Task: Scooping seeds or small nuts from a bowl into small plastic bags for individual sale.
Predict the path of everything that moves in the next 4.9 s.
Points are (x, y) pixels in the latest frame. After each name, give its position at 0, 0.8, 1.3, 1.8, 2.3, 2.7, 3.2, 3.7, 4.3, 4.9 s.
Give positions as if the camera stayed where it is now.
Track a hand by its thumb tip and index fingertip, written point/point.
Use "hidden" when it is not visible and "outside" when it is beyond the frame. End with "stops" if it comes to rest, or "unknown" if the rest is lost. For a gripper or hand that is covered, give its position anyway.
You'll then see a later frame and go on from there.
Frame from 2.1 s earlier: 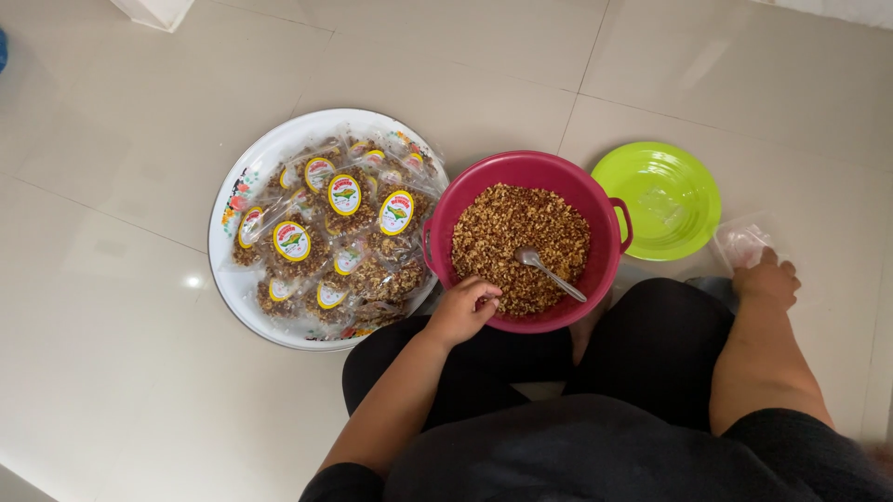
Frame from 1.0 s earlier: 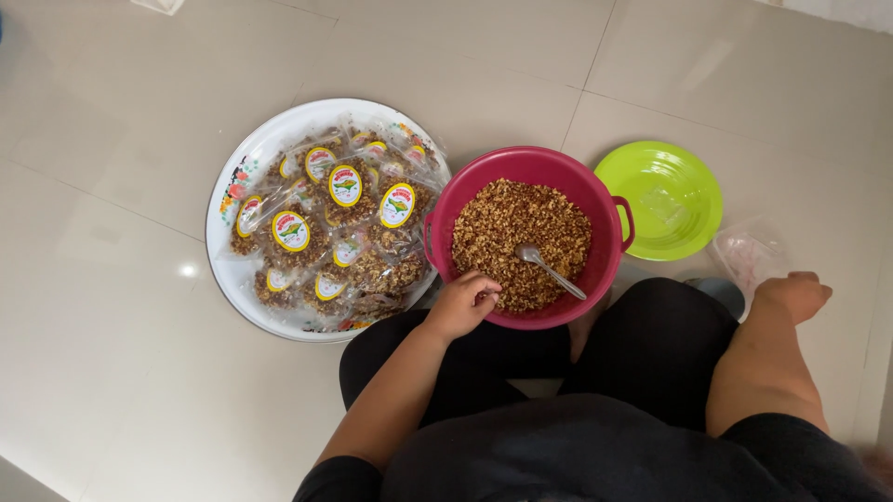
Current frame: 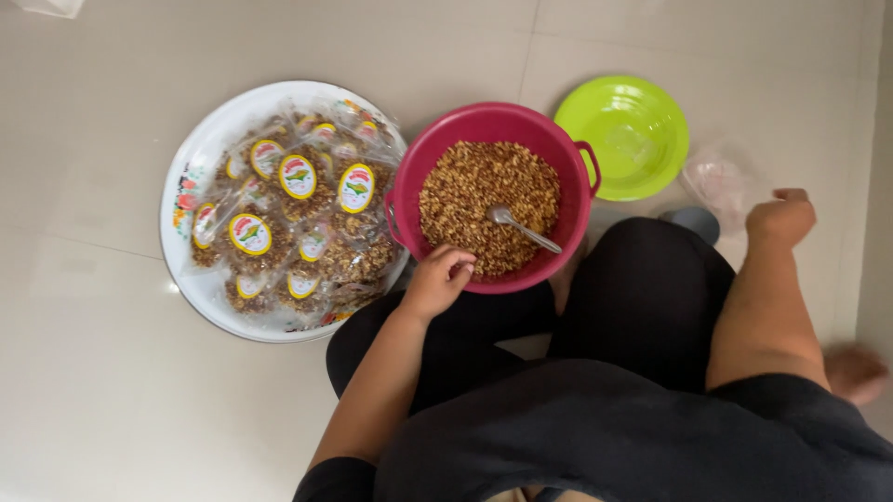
small clear plastic bag: hidden hidden hidden (511, 230) (494, 264) (495, 262) (494, 266) (481, 275) stops
left hand: (471, 268)/(475, 261) (478, 273)/(482, 266) (476, 272)/(481, 264) (470, 245)/(487, 240) (476, 257)/(481, 257) (476, 261)/(483, 260) (482, 270)/(487, 265) (484, 271)/(481, 270) (477, 268)/(476, 267) (481, 266)/(487, 251)
right hand: (775, 214)/(776, 195) (752, 215)/(753, 211) (774, 195)/(784, 169) (523, 243)/(522, 187) (496, 264)/(480, 240) (504, 262)/(485, 242) (503, 263)/(483, 241) (479, 266)/(482, 257) (488, 267)/(484, 266) (481, 271)/(481, 271)

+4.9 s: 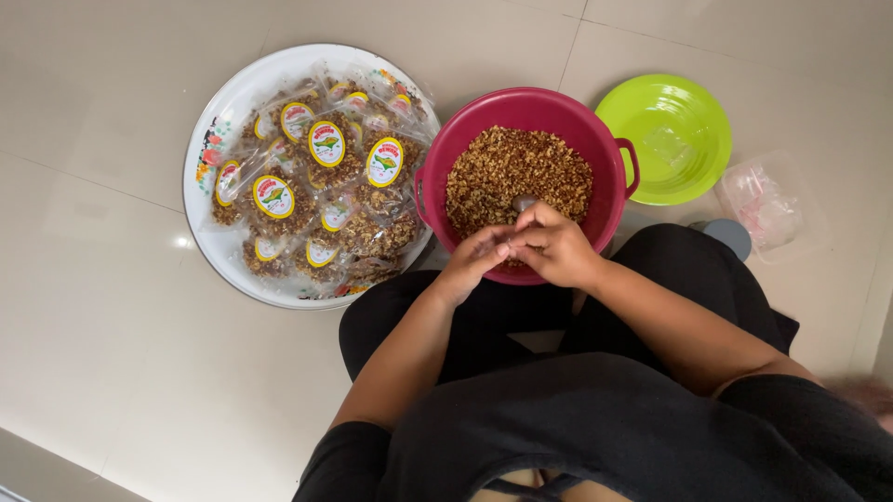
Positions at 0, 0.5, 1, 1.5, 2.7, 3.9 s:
metal spoon: (530, 208) (538, 209) (544, 211) (549, 212) (553, 189) (552, 197)
small clear plastic bag: (505, 247) (499, 247) (500, 238) (475, 222) (482, 222) (492, 220)
left hand: (510, 244)/(516, 230) (520, 259)/(514, 226) (516, 250)/(505, 214) (490, 226)/(472, 197) (499, 230)/(481, 200) (505, 237)/(486, 200)
right hand: (509, 249)/(509, 249) (513, 255)/(505, 244) (518, 244)/(515, 210) (575, 231)/(574, 231) (580, 171)/(581, 166) (569, 189)/(576, 176)

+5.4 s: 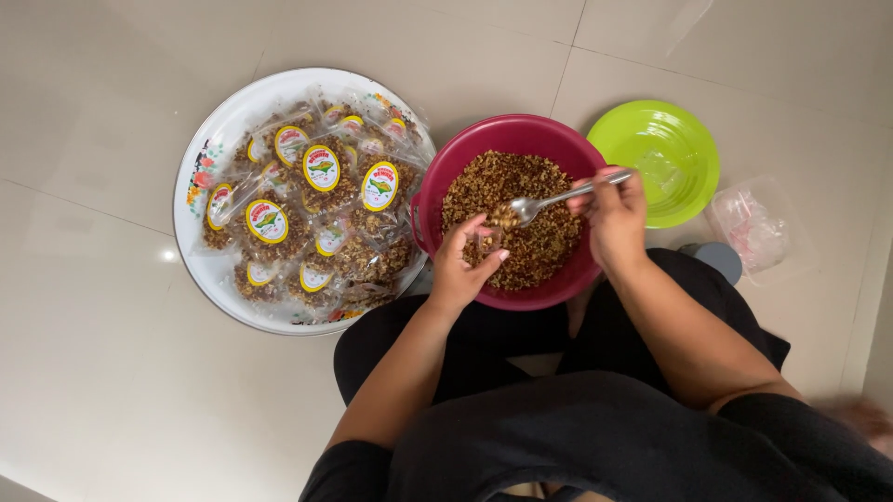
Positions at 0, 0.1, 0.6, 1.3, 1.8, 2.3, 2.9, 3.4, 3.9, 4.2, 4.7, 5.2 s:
metal spoon: (564, 195) (576, 191) (569, 211) (530, 250) (540, 235) (531, 231) (557, 215) (557, 216) (591, 253) stops
small clear plastic bag: (483, 244) (483, 244) (494, 242) (493, 247) (485, 246) (473, 248) (478, 246) (480, 248) (488, 259) (491, 255) (498, 269) (499, 262)
left hand: (505, 251)/(482, 214) (506, 252)/(483, 214) (508, 255)/(487, 210) (510, 252)/(485, 204) (505, 247)/(478, 203) (493, 248)/(464, 208) (496, 254)/(468, 209) (499, 254)/(471, 209) (500, 262)/(482, 217) (508, 263)/(489, 215) (518, 277)/(515, 251) (513, 271)/(509, 251)
right hand: (599, 177)/(602, 172) (617, 174)/(622, 167) (603, 191)/(607, 180) (540, 256)/(537, 242) (548, 225)/(549, 220) (553, 213)/(553, 210) (593, 201)/(596, 190) (570, 222)/(574, 218) (495, 266)/(495, 251) (500, 259)/(499, 252) (512, 269)/(509, 266) (506, 264)/(502, 247)

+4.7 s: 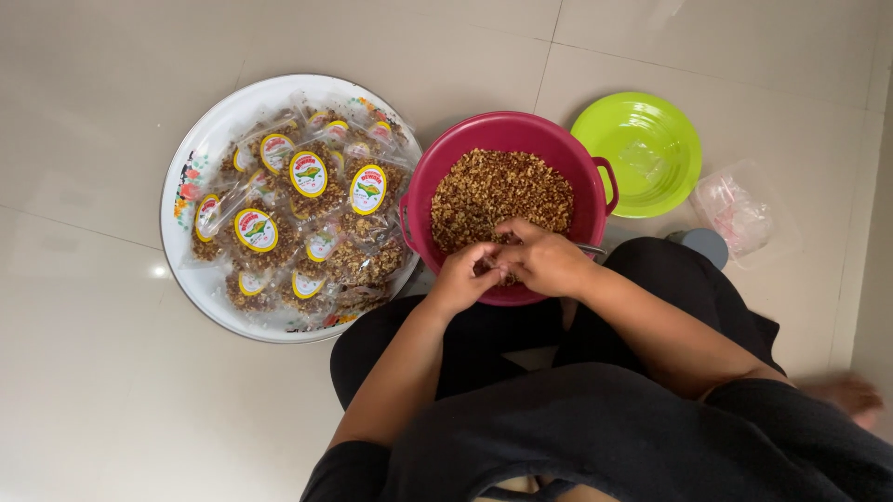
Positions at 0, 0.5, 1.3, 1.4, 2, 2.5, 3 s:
left hand: (510, 272)/(506, 246) (505, 266)/(500, 247) (492, 248)/(494, 241) (491, 247)/(492, 242) stops
right hand: (504, 264)/(500, 261) (498, 259)/(492, 243) (500, 245)/(500, 240) (499, 243)/(499, 240) (498, 237)/(497, 239) (495, 241)/(494, 242) (498, 246)/(499, 247)

